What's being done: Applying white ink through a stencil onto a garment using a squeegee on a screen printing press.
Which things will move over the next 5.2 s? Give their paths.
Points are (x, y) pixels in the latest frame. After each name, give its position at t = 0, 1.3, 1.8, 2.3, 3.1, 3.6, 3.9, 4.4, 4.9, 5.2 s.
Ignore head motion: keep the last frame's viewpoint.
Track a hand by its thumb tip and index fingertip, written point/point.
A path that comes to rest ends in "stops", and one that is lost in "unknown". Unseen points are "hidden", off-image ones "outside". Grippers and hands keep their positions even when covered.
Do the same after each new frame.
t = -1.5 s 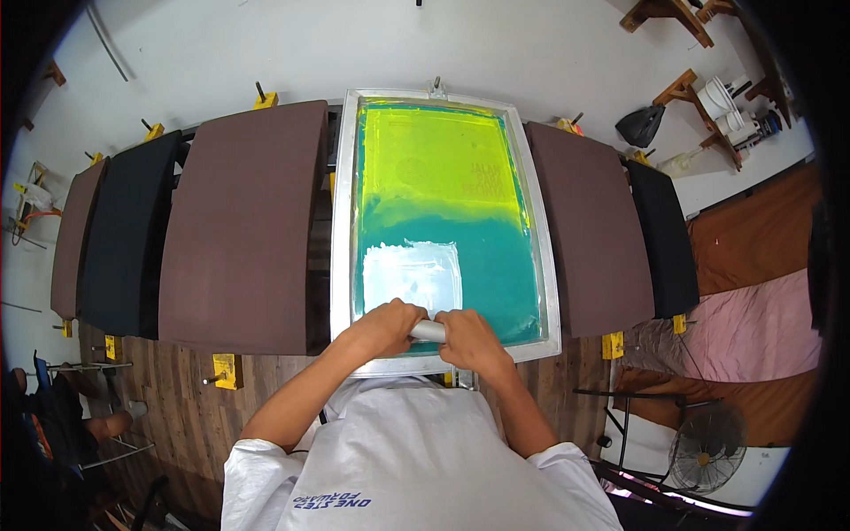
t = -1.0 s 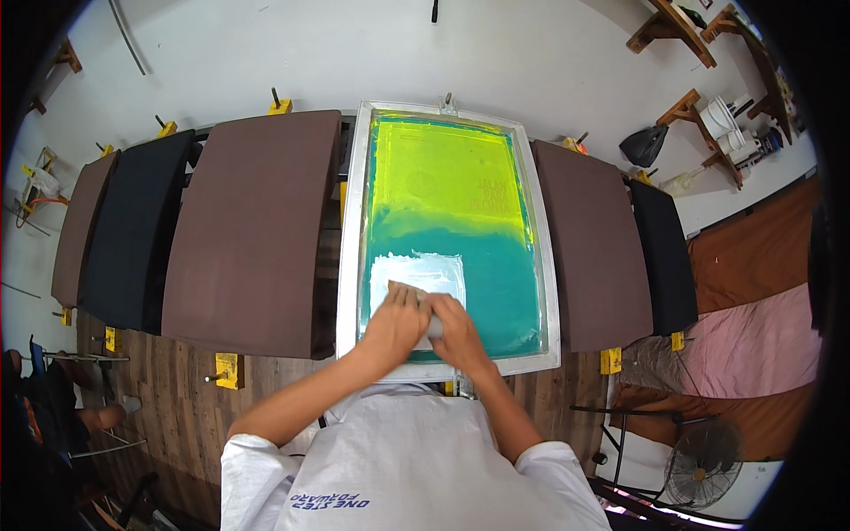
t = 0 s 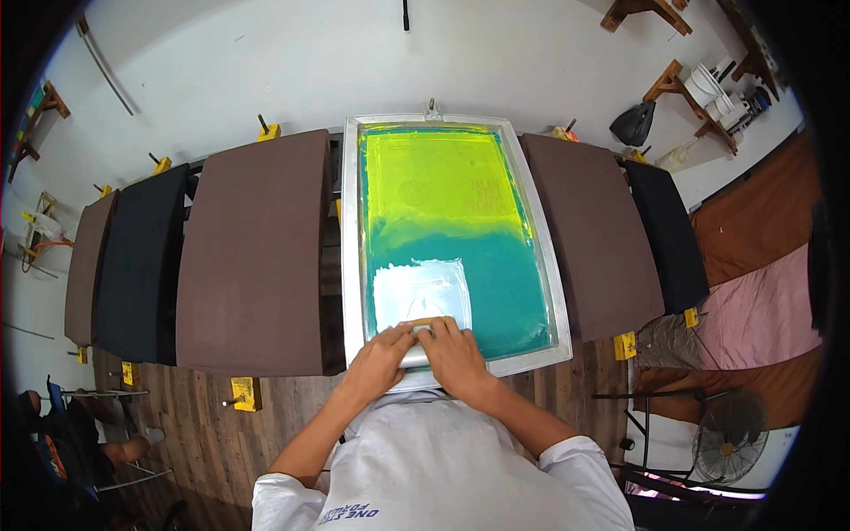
metal-handled squeegee with amber blade: (418, 342) (428, 311) (433, 354) (427, 315) (434, 351) (431, 305) (436, 362) (430, 300) (435, 331) (430, 315)
left hand: (395, 366)/(415, 334) (406, 325)/(419, 305) (406, 374)/(421, 343) (405, 330)/(421, 303) (409, 375)/(425, 341) (409, 316)/(422, 299) (414, 385)/(427, 352) (407, 313)/(422, 290) (415, 341)/(425, 326) (408, 329)/(422, 303)
right hand: (434, 349)/(427, 336) (447, 315)/(433, 299) (451, 365)/(437, 347) (446, 321)/(432, 303) (456, 368)/(437, 342) (449, 311)/(436, 293) (455, 373)/(439, 352) (448, 306)/(434, 290) (455, 335)/(437, 317) (448, 323)/(433, 304)

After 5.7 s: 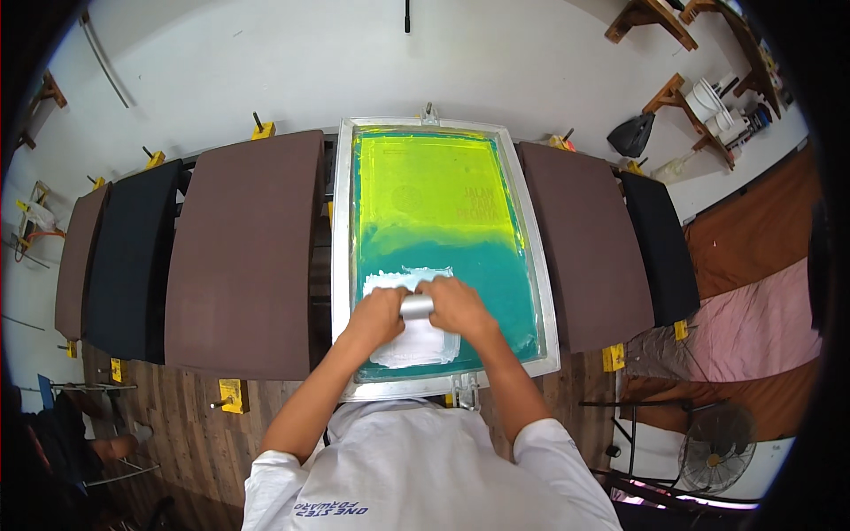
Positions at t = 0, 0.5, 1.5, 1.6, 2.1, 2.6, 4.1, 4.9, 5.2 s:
metal-handled squeegee with amber blade: (417, 304) (421, 375) (422, 373) (419, 353) (420, 376) (416, 349) (418, 368) (413, 370) (417, 328)
left hand: (395, 316)/(407, 299) (397, 393)/(412, 360) (400, 386)/(413, 364) (396, 368)/(410, 349) (397, 392)/(413, 362) (390, 370)/(407, 339) (393, 392)/(412, 357) (389, 387)/(406, 360) (395, 338)/(415, 318)
right hand: (436, 310)/(422, 296) (440, 380)/(423, 363) (443, 375)/(428, 357) (441, 360)/(425, 348) (441, 387)/(423, 365) (435, 364)/(421, 341) (435, 382)/(424, 361) (429, 377)/(417, 359) (440, 332)/(425, 315)

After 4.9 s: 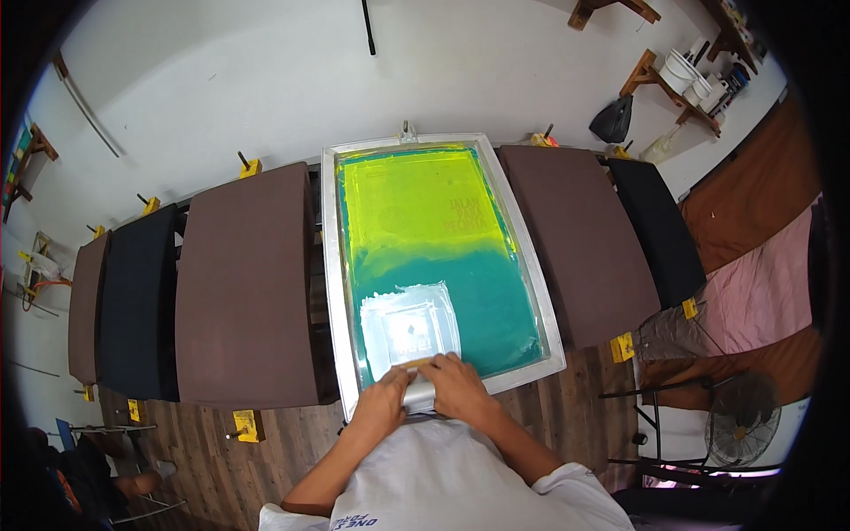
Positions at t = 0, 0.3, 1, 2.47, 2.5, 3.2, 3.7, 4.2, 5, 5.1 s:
metal-handled squeegee with amber blade: (420, 385) (419, 343) (424, 329) (419, 324) (419, 326) (422, 332) (431, 372) (426, 375) (402, 348) (403, 360)
left hand: (398, 403)/(411, 376) (399, 356)/(415, 334) (401, 344)/(413, 322) (397, 345)/(411, 323) (397, 340)/(410, 320) (403, 343)/(413, 328) (407, 386)/(420, 371) (405, 389)/(416, 364) (384, 363)/(401, 336) (387, 372)/(405, 346)
right hand: (437, 390)/(423, 373) (442, 344)/(426, 330) (443, 332)/(426, 318) (440, 332)/(423, 318) (440, 328)/(422, 313) (443, 334)/(424, 321) (454, 374)/(430, 359) (445, 384)/(428, 364) (424, 351)/(414, 334) (425, 362)/(416, 345)

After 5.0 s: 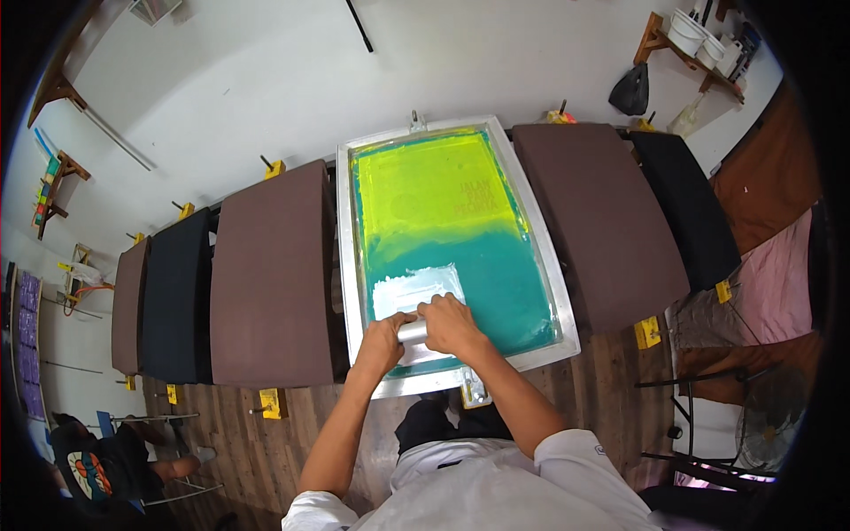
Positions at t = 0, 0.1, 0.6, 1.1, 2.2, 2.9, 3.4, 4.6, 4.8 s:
metal-handled squeegee with amber blade: (412, 329) (412, 341) (426, 358) (438, 351) (429, 372) (435, 365) (433, 350) (425, 336) (416, 343)
left hand: (394, 344)/(412, 318) (396, 352)/(414, 327) (406, 373)/(420, 344) (417, 367)/(426, 347) (411, 385)/(425, 360) (414, 386)/(428, 357) (411, 370)/(426, 341) (401, 361)/(418, 327) (393, 367)/(409, 334)
right hand: (434, 333)/(425, 316) (434, 343)/(426, 327) (448, 367)/(435, 342) (490, 389)/(492, 390) (447, 378)/(434, 357) (457, 378)/(440, 358) (453, 359)/(435, 340) (433, 349)/(426, 331) (429, 354)/(414, 335)

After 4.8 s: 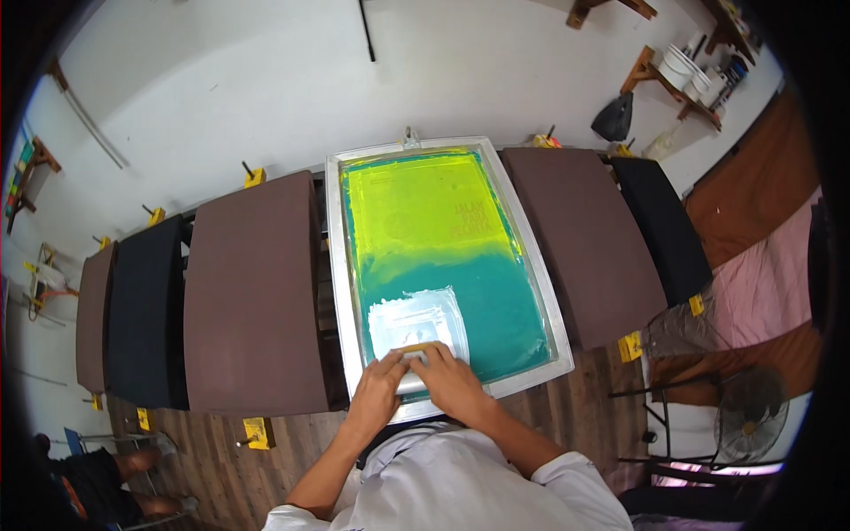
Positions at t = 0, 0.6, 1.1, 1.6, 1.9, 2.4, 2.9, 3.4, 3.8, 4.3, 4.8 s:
metal-handled squeegee with amber blade: (416, 368) (417, 355) (428, 386) (437, 377) (435, 358) (425, 334) (435, 374) (432, 390) (410, 318) (420, 355) (428, 386)
left hand: (392, 393)/(409, 359) (392, 372)/(411, 340) (406, 405)/(422, 374) (419, 398)/(431, 371) (415, 367)/(425, 354) (404, 342)/(413, 327) (413, 388)/(424, 373) (412, 406)/(425, 378) (394, 331)/(404, 317) (401, 366)/(416, 341) (411, 405)/(423, 375)
right hand: (430, 379)/(415, 360) (439, 363)/(420, 343) (453, 395)/(433, 374) (462, 398)/(441, 371) (454, 361)/(436, 346) (441, 332)/(429, 321) (459, 379)/(437, 366) (456, 398)/(437, 378) (432, 326)/(421, 316) (442, 358)/(431, 341) (450, 391)/(438, 373)

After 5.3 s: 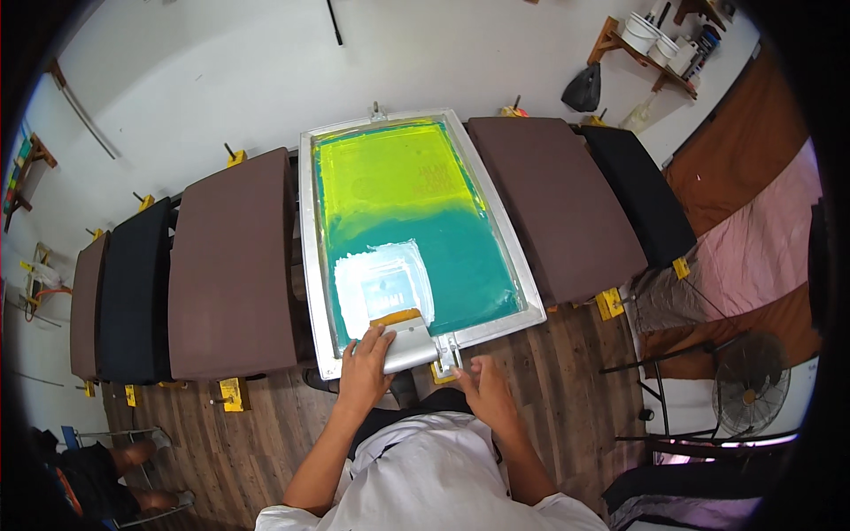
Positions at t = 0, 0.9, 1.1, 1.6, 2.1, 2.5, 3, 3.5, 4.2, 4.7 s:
left hand: (390, 374)/(392, 335) (397, 381)/(394, 339) (397, 383)/(395, 340) (395, 385)/(393, 340) (394, 386)/(392, 340) (395, 388)/(393, 342) (410, 392)/(407, 342) (391, 376)/(403, 343) stops
right hand: (458, 373)/(474, 356) (458, 368)/(457, 380) (457, 370)/(460, 383) stops

